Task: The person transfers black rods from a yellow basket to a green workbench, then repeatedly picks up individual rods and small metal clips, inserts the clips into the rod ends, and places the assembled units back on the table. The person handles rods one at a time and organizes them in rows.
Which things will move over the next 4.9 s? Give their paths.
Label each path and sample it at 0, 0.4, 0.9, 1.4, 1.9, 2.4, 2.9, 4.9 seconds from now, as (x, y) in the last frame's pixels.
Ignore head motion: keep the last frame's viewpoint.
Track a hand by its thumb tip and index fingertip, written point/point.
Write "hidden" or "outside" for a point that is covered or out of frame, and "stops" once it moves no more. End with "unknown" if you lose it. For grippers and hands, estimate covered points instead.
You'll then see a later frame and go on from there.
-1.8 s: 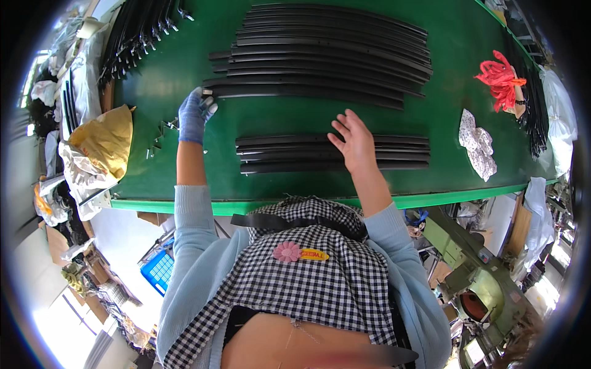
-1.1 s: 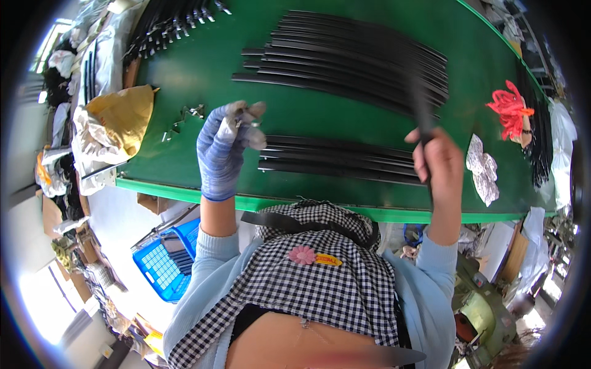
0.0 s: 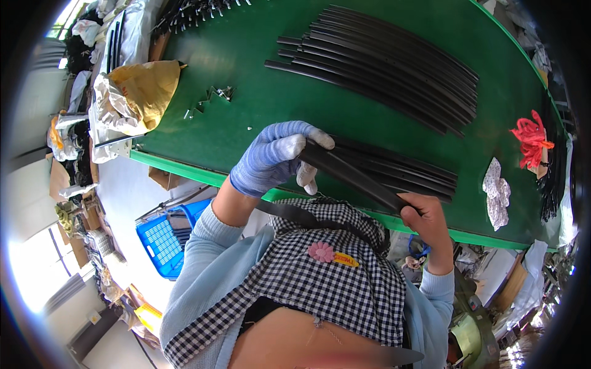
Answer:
black rod: (368, 184) (365, 190) (365, 188) (360, 206) (352, 213) (375, 175) (358, 170) hidden
small metal clip: (306, 144) (307, 150) (309, 158) (314, 175) (305, 191) hidden hidden hidden
small metal clip: hidden hidden hidden hidden hidden hidden (274, 141) (338, 153)
left hand: (288, 141)/(327, 144) (297, 152)/(328, 155) (300, 177)/(305, 148) (308, 191)/(304, 165) (287, 192)/(282, 167) (219, 109)/(215, 103) (274, 150)/(273, 139) (339, 165)/(339, 136)
right hand: (399, 210)/(393, 198) (397, 211)/(389, 202) (399, 209)/(380, 214) (391, 221)/(367, 233) (385, 225)/(360, 239) (375, 174)/(374, 161) (370, 170)/(366, 167) (345, 147)/(333, 160)

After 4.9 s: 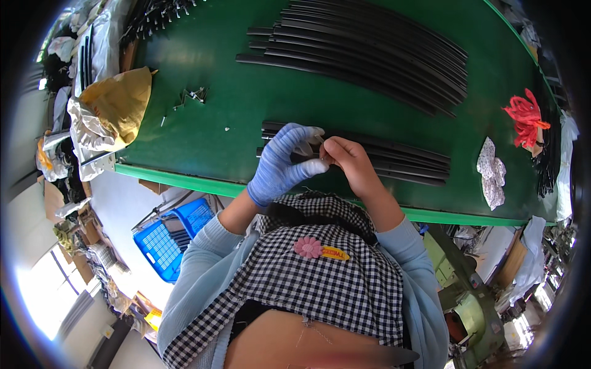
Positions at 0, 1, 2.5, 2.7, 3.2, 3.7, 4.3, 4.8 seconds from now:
black rod: (342, 75) (494, 140) (360, 194) (356, 192) (352, 192) (357, 151) hidden hidden
pile of small metal clips: (188, 98) (188, 98) (188, 98) (188, 98) (188, 98) (188, 98) (231, 102) (260, 105)
small metal clip: (319, 148) (272, 127) (292, 162) (291, 165) (291, 171) hidden hidden hidden
left hand: (322, 161)/(319, 130) (250, 117)/(267, 112) (283, 146)/(322, 150) (283, 137)/(320, 153) (276, 151)/(313, 147) (214, 111)/(204, 102) (236, 97)/(227, 87) (245, 117)/(241, 106)
right hand: (327, 141)/(316, 154) (519, 132)/(489, 111) (387, 189)/(377, 201) (382, 190)/(371, 202) (374, 192)/(371, 201) (345, 152)/(346, 142) (338, 149)/(339, 137) (346, 149)/(344, 141)

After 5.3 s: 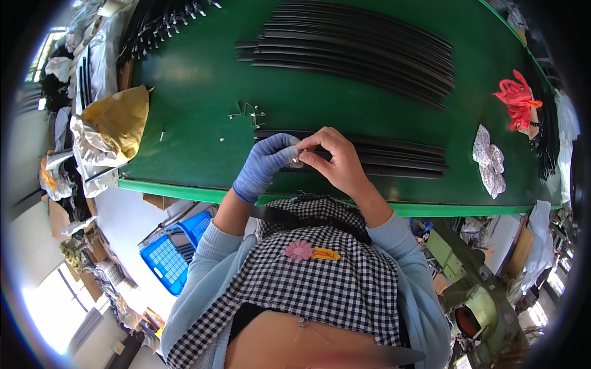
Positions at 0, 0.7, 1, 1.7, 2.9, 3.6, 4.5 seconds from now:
black rod: (351, 75) (346, 77) (372, 111) (371, 166) (354, 182) (346, 193) (355, 128)
small metal clip: (297, 157) (259, 72) (280, 131) (233, 107) (268, 156) hidden hidden
left hand: (295, 147)/(301, 145) (262, 72)/(257, 75) (275, 140)/(277, 120) (207, 118)/(228, 89) (246, 153)/(309, 138) (265, 157)/(305, 155) (245, 121)/(240, 108)
right hand: (300, 158)/(300, 148) (387, 96)/(393, 97) (430, 105)/(418, 101) (381, 173)/(380, 184) (388, 190)/(371, 199) (380, 195)/(369, 202) (340, 124)/(341, 122)

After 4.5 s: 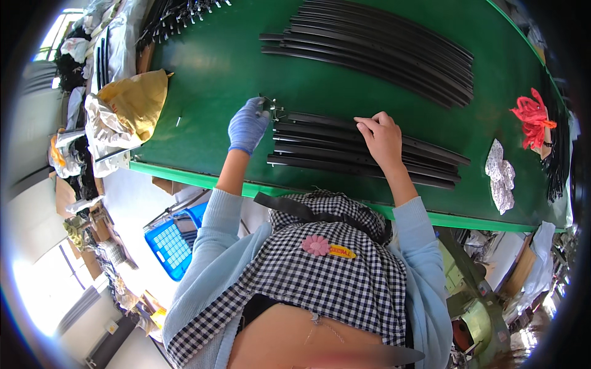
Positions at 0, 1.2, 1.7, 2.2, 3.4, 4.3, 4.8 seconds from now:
black rod: (362, 70) (362, 70) (359, 69) (451, 127) (364, 176) (358, 184) (381, 156)
small metal clip: (264, 107) (334, 121) (264, 48) (278, 128) (288, 142) (301, 165) hidden
left hand: (265, 112)/(261, 100) (335, 140)/(331, 118) (252, 46)/(259, 47) (259, 124)/(275, 114) (270, 148)/(314, 124) (287, 141)/(327, 142) (246, 100)/(250, 93)
right hand: (360, 125)/(361, 123) (341, 120)/(333, 141) (393, 102)/(383, 98) (495, 116)/(476, 95) (393, 205)/(385, 189) (386, 201)/(374, 194) (366, 156)/(363, 138)

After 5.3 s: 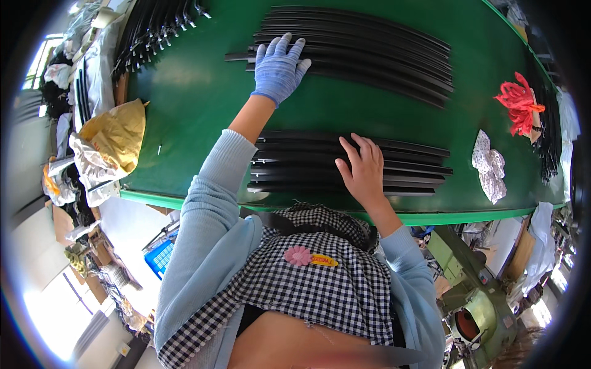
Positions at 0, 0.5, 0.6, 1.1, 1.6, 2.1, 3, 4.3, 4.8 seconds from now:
black rod: (349, 76) (344, 103) (344, 104) (340, 106) (340, 106) (340, 106) (340, 111) (338, 197) (343, 204)
black rod: (351, 69) (346, 94) stops
black rod: (353, 63) (348, 86) stops
black rod: (328, 57) (324, 70) stops
small metal clip: hidden hidden hidden hidden (232, 130) (253, 137) (244, 137) (261, 188) (278, 199)
left hand: (307, 61)/(299, 40) (304, 92)/(304, 75) (275, 92)/(277, 76) (230, 122)/(226, 119) (236, 130)/(232, 128) (245, 138)/(247, 131) (226, 143)/(244, 129) (244, 183)/(287, 174) (266, 202)/(259, 175)
right hand: (338, 160)/(343, 139) (357, 102)/(365, 80) (357, 110)/(366, 86) (325, 123)/(324, 110) (305, 140)/(303, 131) (289, 143)/(286, 135) (302, 116)/(312, 108) (354, 181)/(363, 194) (357, 186)/(367, 199)

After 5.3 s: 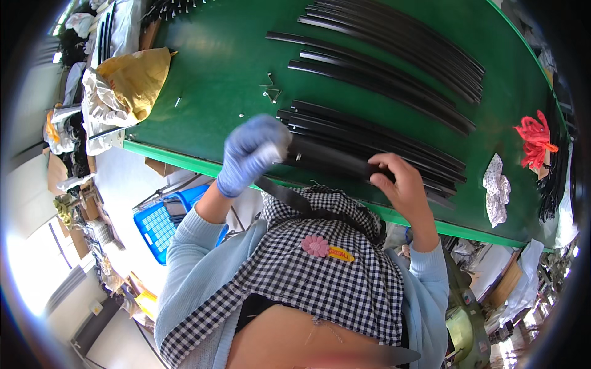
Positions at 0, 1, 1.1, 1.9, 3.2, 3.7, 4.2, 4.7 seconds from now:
black rod: (383, 89) (383, 89) (383, 89) (371, 117) (379, 171) (373, 157) hidden hidden
small metal clip: hidden (333, 115) (332, 115) (269, 90) (308, 149) hidden hidden hidden
small metal clip: hidden hidden hidden hidden hidden hidden (258, 93) (314, 107)
left hand: (273, 151)/(275, 141) (322, 116)/(330, 112) (321, 116)/(330, 113) (240, 88)/(255, 84) (286, 130)/(325, 122) (262, 101)/(260, 87) (261, 95)/(258, 93) (315, 126)/(310, 103)
right hand: (371, 175)/(375, 163) (327, 128)/(333, 124) (325, 131)/(331, 127) (355, 122)/(367, 105) (371, 185)/(386, 164) (351, 157)/(360, 144) (343, 149)/(346, 137) (319, 104)/(314, 128)

